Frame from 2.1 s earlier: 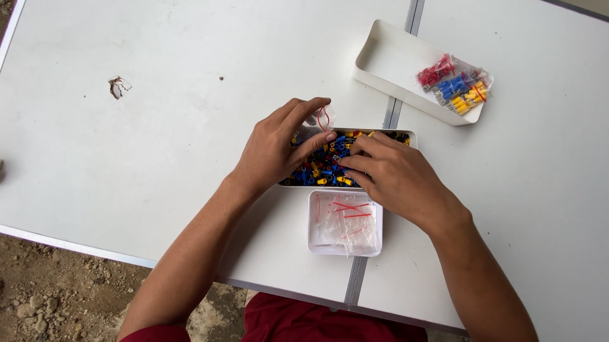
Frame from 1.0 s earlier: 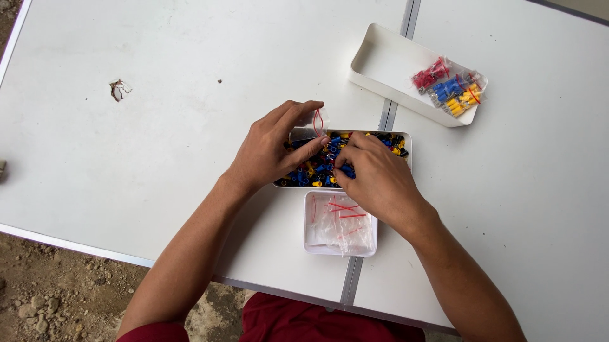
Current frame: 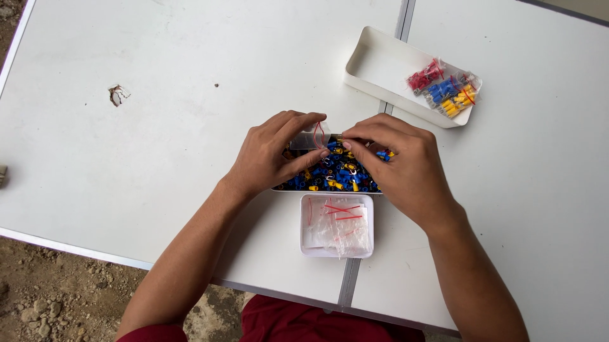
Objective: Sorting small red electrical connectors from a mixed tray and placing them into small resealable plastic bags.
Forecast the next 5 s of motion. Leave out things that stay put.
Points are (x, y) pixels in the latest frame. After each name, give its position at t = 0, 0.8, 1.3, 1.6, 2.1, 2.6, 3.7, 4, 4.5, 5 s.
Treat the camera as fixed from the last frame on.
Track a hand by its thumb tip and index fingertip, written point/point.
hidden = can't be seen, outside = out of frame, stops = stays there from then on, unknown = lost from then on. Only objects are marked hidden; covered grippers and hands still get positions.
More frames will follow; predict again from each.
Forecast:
red ring connector: hidden hidden hidden hidden hidden hidden hidden hidden (329, 158) (328, 141)
right hand: (352, 140)/(342, 135) (337, 177)/(332, 171) (330, 182)/(330, 175) (333, 178)/(329, 173) (331, 143)/(327, 135) (330, 177)/(335, 165) (339, 169)/(340, 164) (336, 167)/(334, 164) (339, 163)/(332, 157) (334, 143)/(330, 133)

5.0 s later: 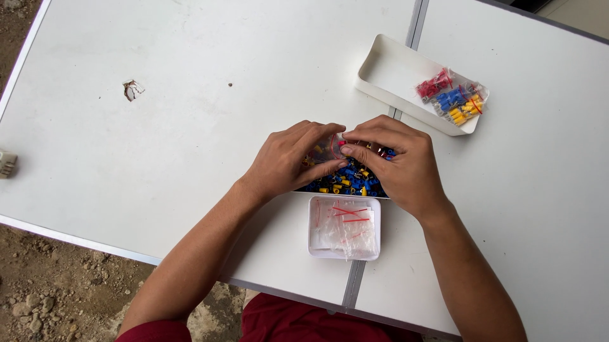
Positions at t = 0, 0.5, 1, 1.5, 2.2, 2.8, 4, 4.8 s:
clear zip bag with red seal: (324, 149) (319, 138) (316, 137) (327, 148) (318, 139) (321, 144) (318, 137) (312, 135)
left hand: (342, 163)/(341, 129) (337, 152)/(332, 116) (335, 149)/(329, 113) (346, 163)/(342, 128) (336, 151)/(332, 115) (340, 156)/(336, 120) (337, 150)/(331, 115) (334, 146)/(327, 110)
right hand: (347, 145)/(344, 135) (344, 176)/(347, 170) (349, 171)/(347, 164) (351, 148)/(346, 143) (330, 178)/(333, 176) (360, 148)/(364, 140) (354, 168)/(357, 159) (334, 164)/(330, 160)

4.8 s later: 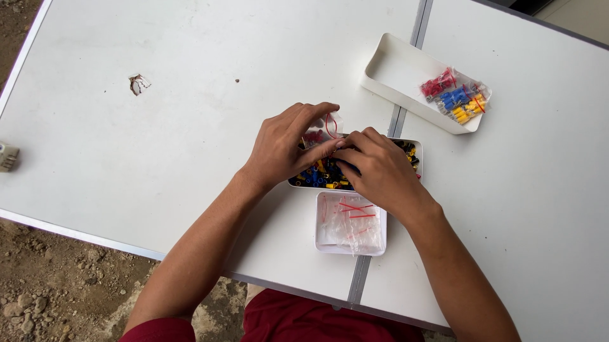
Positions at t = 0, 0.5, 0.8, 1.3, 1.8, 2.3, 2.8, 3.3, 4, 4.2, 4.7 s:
clear zip bag with red seal: (322, 130) (323, 130) (324, 131) (324, 131) (330, 141) (348, 131) (349, 133) (350, 131) stops
red ring connector: hidden hidden hidden (345, 161) (346, 136) hidden hidden hidden hidden hidden hidden
left hand: (343, 141)/(337, 106) (342, 142)/(338, 107) (342, 143)/(338, 108) (343, 143)/(338, 108) (349, 154)/(347, 121) (336, 144)/(343, 115) (339, 144)/(342, 118) (337, 143)/(342, 125) (337, 134)/(342, 113) (334, 134)/(329, 113) (338, 142)/(340, 122)
right hand: (341, 160)/(336, 156) (342, 166)/(337, 161) (339, 168)/(338, 161) (353, 163)/(345, 157) (351, 143)/(351, 133) (361, 136)/(359, 129) (354, 145)/(350, 135) (356, 140)/(352, 129) (352, 142)/(349, 134) (343, 150)/(345, 129) (349, 147)/(350, 130)

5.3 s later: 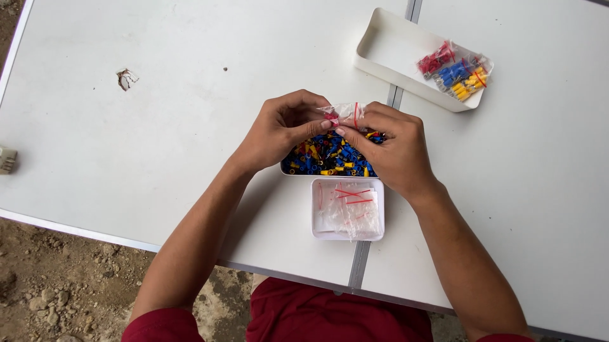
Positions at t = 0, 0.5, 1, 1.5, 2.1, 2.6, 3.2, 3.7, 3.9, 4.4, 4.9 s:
clear zip bag with red seal: (343, 116) (343, 118) (342, 120) (332, 108) (307, 86) (324, 102) (336, 119) (337, 121) (337, 126) stops
red ring connector: hidden hidden hidden hidden hidden (351, 107) (338, 127) (337, 130) hidden hidden hidden
left hand: (333, 126)/(337, 108) (332, 125)/(336, 114) (335, 137)/(336, 117) (323, 113)/(323, 105) (298, 90)/(299, 87) (315, 105)/(315, 101) (327, 122)/(331, 116) (326, 129)/(335, 113) (328, 130)/(335, 117) stops
right hand: (340, 125)/(342, 123) (342, 127)/(344, 121) (341, 128)/(346, 123) (349, 126)/(345, 114) (338, 129)/(334, 130) (357, 109)/(363, 103) (349, 119)/(354, 114) (345, 130)/(355, 101) (338, 136)/(346, 115) (338, 136)/(343, 117) (337, 126)/(348, 113)

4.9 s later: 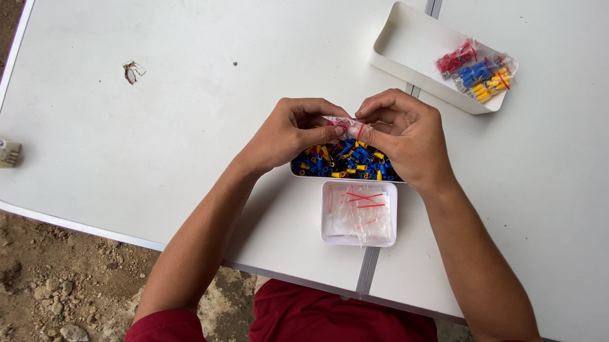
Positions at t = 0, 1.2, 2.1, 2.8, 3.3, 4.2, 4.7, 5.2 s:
clear zip bag with red seal: (347, 128) (328, 101) (325, 101) (322, 97) (332, 106) (316, 96) stops
zip bag full of red connectors: (456, 59) (456, 59) (456, 59) (456, 59) (456, 59) (456, 59) (456, 59) (439, 66)
red ring connector: hidden hidden hidden (353, 129) (367, 111) (501, 39) (473, 52) hidden
left hand: (344, 135)/(353, 118) (326, 101)/(335, 91) (323, 99)/(334, 93) (320, 96)/(332, 88) (328, 108)/(340, 93) (317, 99)/(323, 95) stops
right hand: (351, 128)/(362, 115) (379, 113)/(380, 102) (356, 130)/(356, 117) (356, 136)/(352, 123) (373, 116)/(376, 106) (510, 41)/(505, 40) (484, 53)/(480, 46) (465, 64)/(457, 56)

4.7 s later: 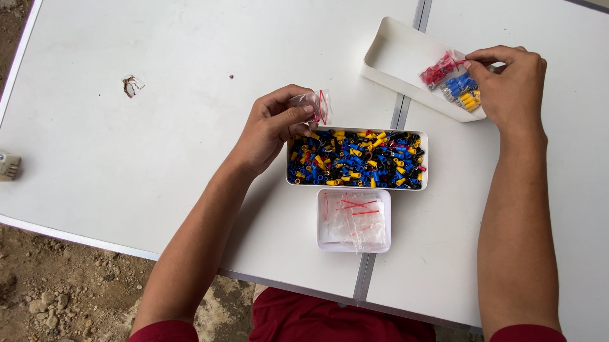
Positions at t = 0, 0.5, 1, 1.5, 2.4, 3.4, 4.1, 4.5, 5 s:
clear zip bag with red seal: (311, 106) (311, 107) (305, 112) (328, 110) (396, 95) stops
zip bag full of red connectors: (440, 70) (429, 77) (425, 74) (423, 62) (437, 47) (425, 56) (426, 60) stops
left hand: (312, 111)/(317, 105) (311, 110)/(315, 106) (300, 106)/(313, 103) (356, 80)/(348, 87) (419, 61)/(412, 63) (406, 63)/(406, 70) (404, 68)/(404, 75) (407, 67)/(411, 75) (408, 68)/(406, 68)
right hand: (471, 64)/(466, 58) (453, 74)/(446, 67) (445, 72)/(442, 57) (428, 67)/(431, 56) (427, 70)/(428, 67) (450, 83)/(462, 79) (443, 71)/(441, 74) (435, 61)/(434, 53) (420, 72)/(419, 71)

